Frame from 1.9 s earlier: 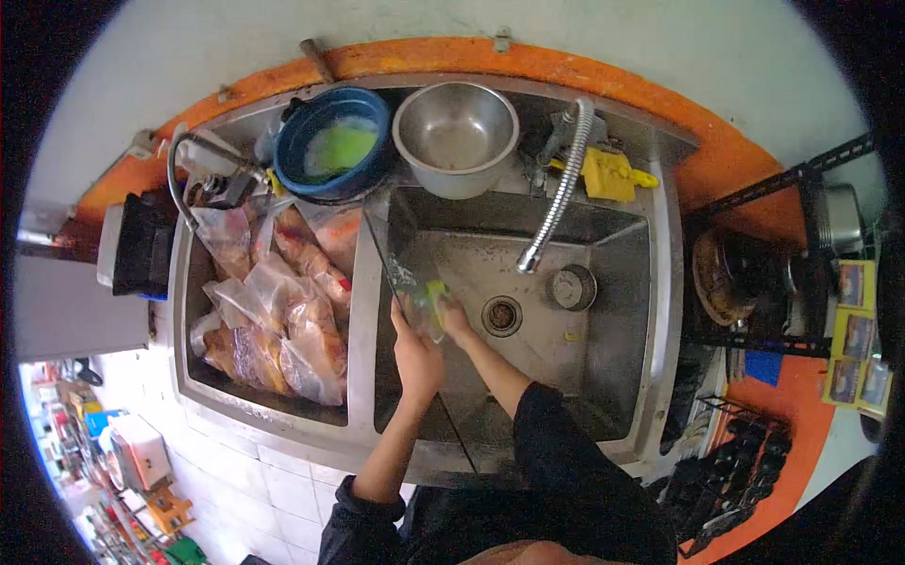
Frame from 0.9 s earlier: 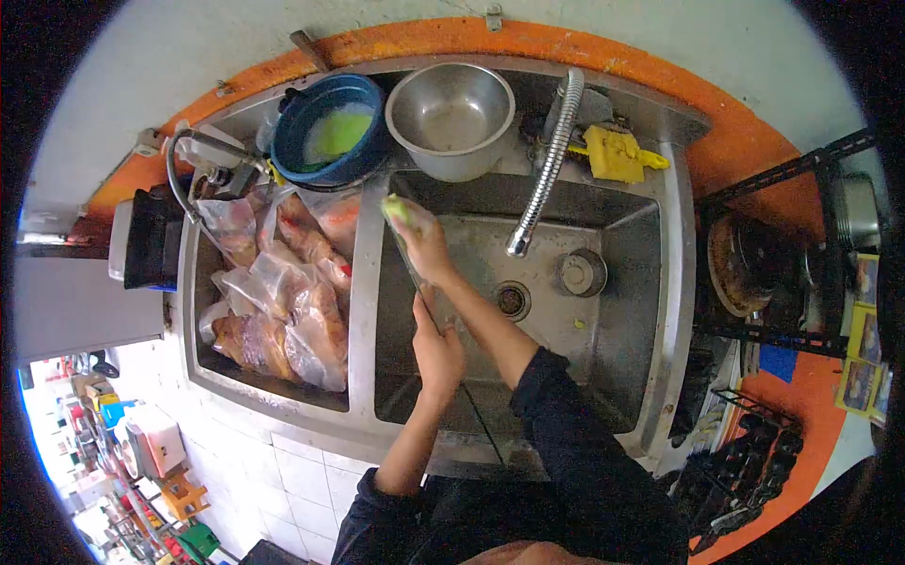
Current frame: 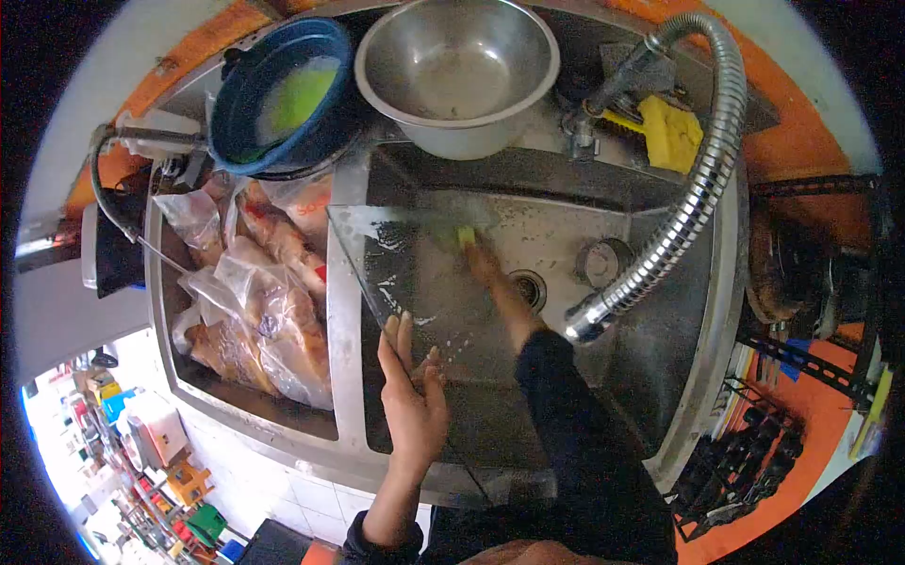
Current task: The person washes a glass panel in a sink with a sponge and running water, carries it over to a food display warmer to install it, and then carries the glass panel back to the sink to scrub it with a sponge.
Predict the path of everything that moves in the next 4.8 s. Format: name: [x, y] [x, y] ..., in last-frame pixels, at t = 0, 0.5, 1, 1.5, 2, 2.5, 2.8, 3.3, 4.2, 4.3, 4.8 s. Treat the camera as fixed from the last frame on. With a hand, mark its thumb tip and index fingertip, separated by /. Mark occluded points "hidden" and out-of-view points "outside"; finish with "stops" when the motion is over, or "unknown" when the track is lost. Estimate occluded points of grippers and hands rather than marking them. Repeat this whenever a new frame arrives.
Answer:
clear glass panel: [445, 346] [433, 357] [435, 366] [430, 378] [434, 355] [423, 337] [426, 333] [433, 365] [457, 379] [455, 375] [453, 356]
yellow-green sponge: [467, 237] [450, 283] [486, 305] [376, 252] [394, 208] [466, 257] [438, 201] [425, 256] [453, 311] [420, 333] [449, 255]
left hand: [424, 368]/[388, 327] [413, 372]/[381, 326] [414, 376]/[372, 334] [411, 371]/[378, 328] [413, 363]/[378, 327] [400, 357]/[376, 320] [402, 358]/[377, 322] [405, 349]/[375, 319] [436, 361]/[385, 311] [432, 357]/[375, 313] [419, 359]/[370, 310]
right hand: [462, 236]/[463, 236] [450, 301]/[444, 283] [473, 306]/[473, 298] [377, 290]/[365, 241] [396, 222]/[389, 214] [456, 258]/[461, 251] [431, 205]/[439, 211] [426, 266]/[428, 246] [447, 335]/[435, 328] [437, 364]/[427, 339] [451, 270]/[448, 272]

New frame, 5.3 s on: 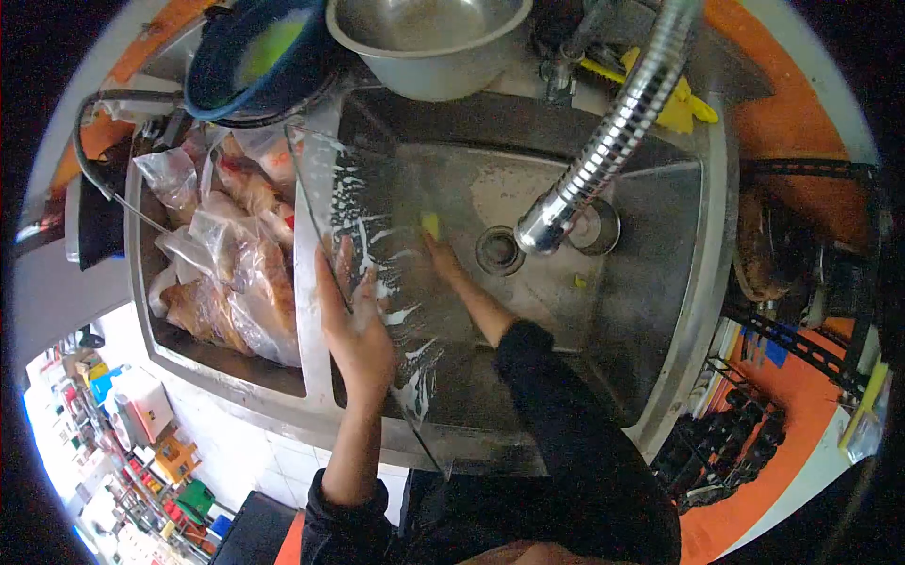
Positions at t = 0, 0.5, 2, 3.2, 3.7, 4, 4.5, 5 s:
clear glass panel: [410, 297] [412, 330] [382, 323] [400, 357] [514, 316] [512, 307] [504, 286] [499, 290]
yellow-green sponge: [430, 225] [455, 330] [459, 295] [460, 409] [667, 332] [709, 243] [619, 170] [654, 166]
left hand: [364, 289]/[319, 247] [362, 296]/[326, 255] [355, 288]/[320, 252] [390, 294]/[388, 250] [466, 303]/[447, 282] [443, 312]/[425, 296] [421, 342]/[413, 317] [426, 348]/[413, 331]
right hand: [421, 230]/[420, 227] [444, 330]/[438, 315] [452, 291]/[454, 291] [465, 449]/[472, 427] [677, 357]/[683, 342] [675, 259]/[697, 231] [595, 185]/[599, 172] [625, 185]/[660, 159]

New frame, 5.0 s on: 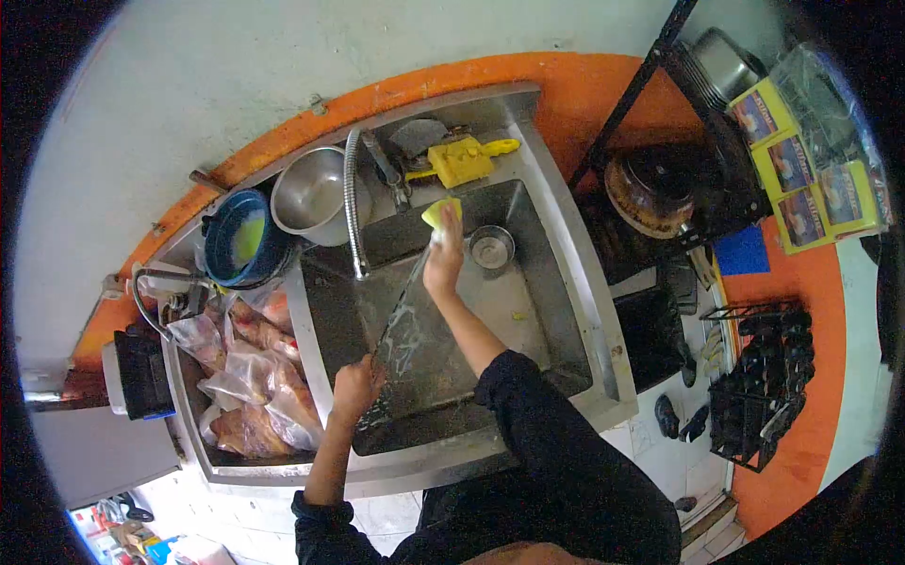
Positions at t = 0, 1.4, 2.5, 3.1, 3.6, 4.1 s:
clear glass panel: [410, 325] [423, 305] [382, 317] [374, 331] stops
yellow-green sponge: [441, 215] [470, 288] [396, 335] [374, 401] hidden hidden
left hand: [383, 373]/[372, 365] [386, 334]/[376, 324] [363, 314]/[358, 309] [357, 315]/[356, 312] [367, 314]/[363, 309] [374, 312]/[366, 309]
right hand: [433, 234]/[441, 209] [455, 291]/[463, 283] [398, 343]/[387, 331] [382, 397]/[370, 400] [353, 387]/[338, 393] [409, 400]/[398, 401]

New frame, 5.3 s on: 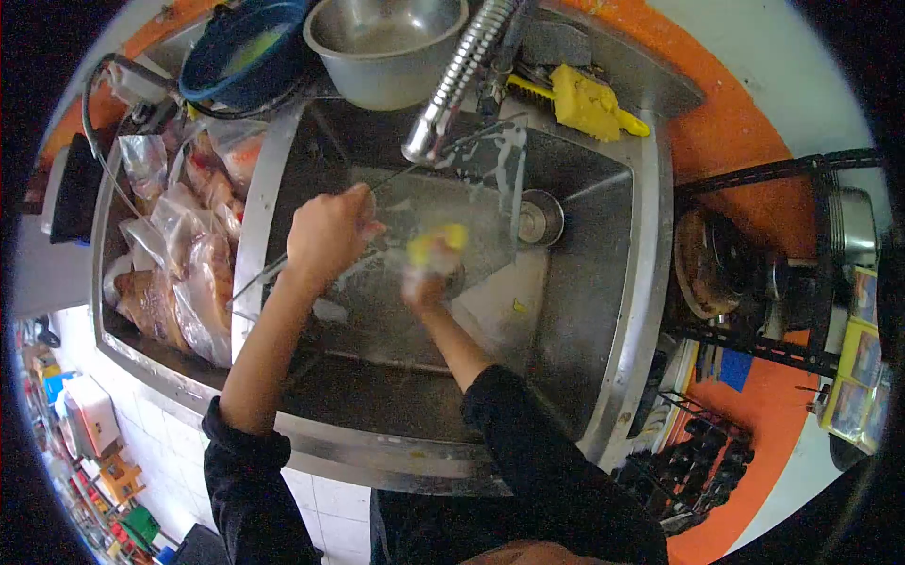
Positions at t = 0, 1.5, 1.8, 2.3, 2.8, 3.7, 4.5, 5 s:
clear glass panel: [410, 247] [391, 386] [394, 383] [393, 297] [386, 297] [396, 316] [417, 313] [388, 334]
yellow-green sponge: [437, 244] [249, 50] stops
flexible chrome faucet hose: [464, 64] [464, 64] [464, 64] [464, 64] [464, 64] [464, 64] [464, 64] [533, 25]
chrome tap lever: hidden [133, 121] [133, 121] [133, 121] [133, 121] [165, 125] [149, 114] [149, 114]
left hand: [377, 226]/[357, 213] [322, 423]/[327, 414] [337, 412]/[339, 405] [351, 305]/[339, 297] [384, 278]/[378, 243] [179, 127]/[182, 123] [358, 246]/[356, 209] [419, 321]/[418, 303]
right hand: [421, 254]/[441, 231] [394, 116]/[429, 100] [438, 154]/[456, 84] [362, 293]/[401, 274] [376, 278]/[380, 238] [380, 351]/[372, 334] [359, 320]/[381, 302] [411, 7]/[406, 11]

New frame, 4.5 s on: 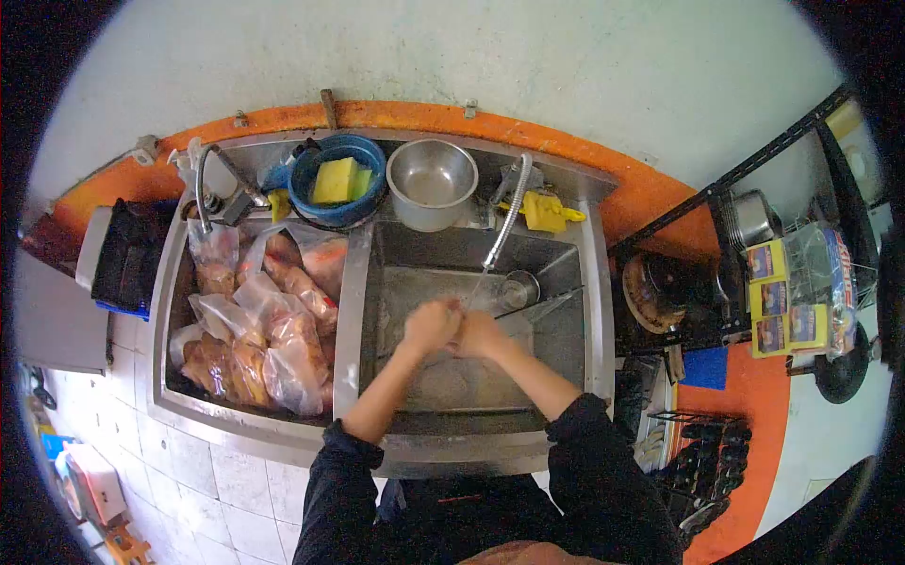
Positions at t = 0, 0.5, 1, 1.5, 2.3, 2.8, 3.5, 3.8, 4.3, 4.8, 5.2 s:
clear glass panel: [481, 336] [459, 356] [473, 345] [489, 359] [486, 344] [446, 364] [451, 359] [462, 378] [478, 396] stops
flexible chrome faucet hose: [516, 202] [512, 200] [533, 204] [567, 208] [554, 216] [495, 231] [485, 239] [524, 225] [514, 237] stops
left hand: [453, 306]/[444, 290] [478, 344]/[474, 337] [488, 338]/[479, 334] [476, 361]/[461, 357] [460, 344]/[445, 340] [419, 360]/[401, 356] [447, 348]/[442, 344] [459, 375]/[462, 366] [475, 413]/[478, 399] [472, 408]/[471, 406] [471, 405]/[470, 404]
right hand: [449, 346]/[458, 336] [493, 220]/[489, 218] [517, 245]/[521, 240] [563, 252]/[566, 246] [540, 265]/[547, 259] [465, 246]/[463, 249] [474, 258]/[476, 262] [520, 265]/[518, 266] [491, 310]/[504, 322] [469, 399]/[462, 393] [489, 381]/[490, 380]

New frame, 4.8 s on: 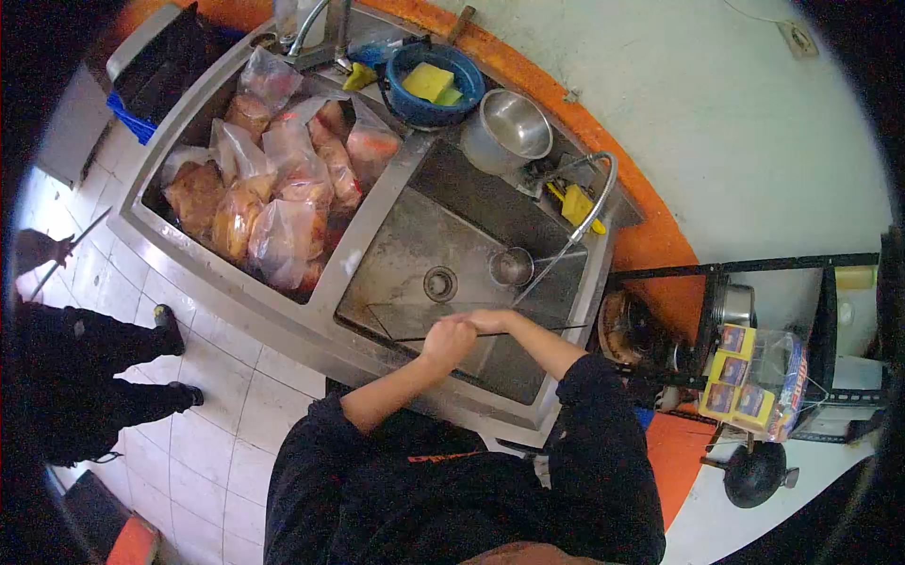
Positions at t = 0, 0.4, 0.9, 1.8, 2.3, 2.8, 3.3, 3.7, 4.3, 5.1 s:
clear glass panel: [478, 325] [472, 326] [458, 314] [463, 302] [466, 310] [472, 307] [489, 314] [488, 318] [470, 307] [458, 263]
flexible chrome faucet hose: [602, 198] [602, 198] [602, 198] [602, 198] [602, 198] [602, 191] [616, 196] [613, 196] [583, 171] [577, 172]
left hand: [463, 339]/[462, 337] [464, 336]/[462, 335] [466, 318]/[463, 305] [475, 301]/[470, 297] [481, 310]/[479, 306] [490, 309]/[493, 301] [499, 315]/[500, 306] [495, 336]/[495, 331] [435, 324]/[432, 323] [422, 231]/[418, 226]
right hand: [460, 331]/[450, 325] [477, 325]/[473, 327] [476, 291]/[487, 296] [514, 287]/[515, 292] [519, 250]/[527, 270] [576, 207]/[570, 202] [594, 244]/[599, 241] [587, 244]/[591, 241] [554, 201]/[556, 203] [527, 191]/[530, 190]

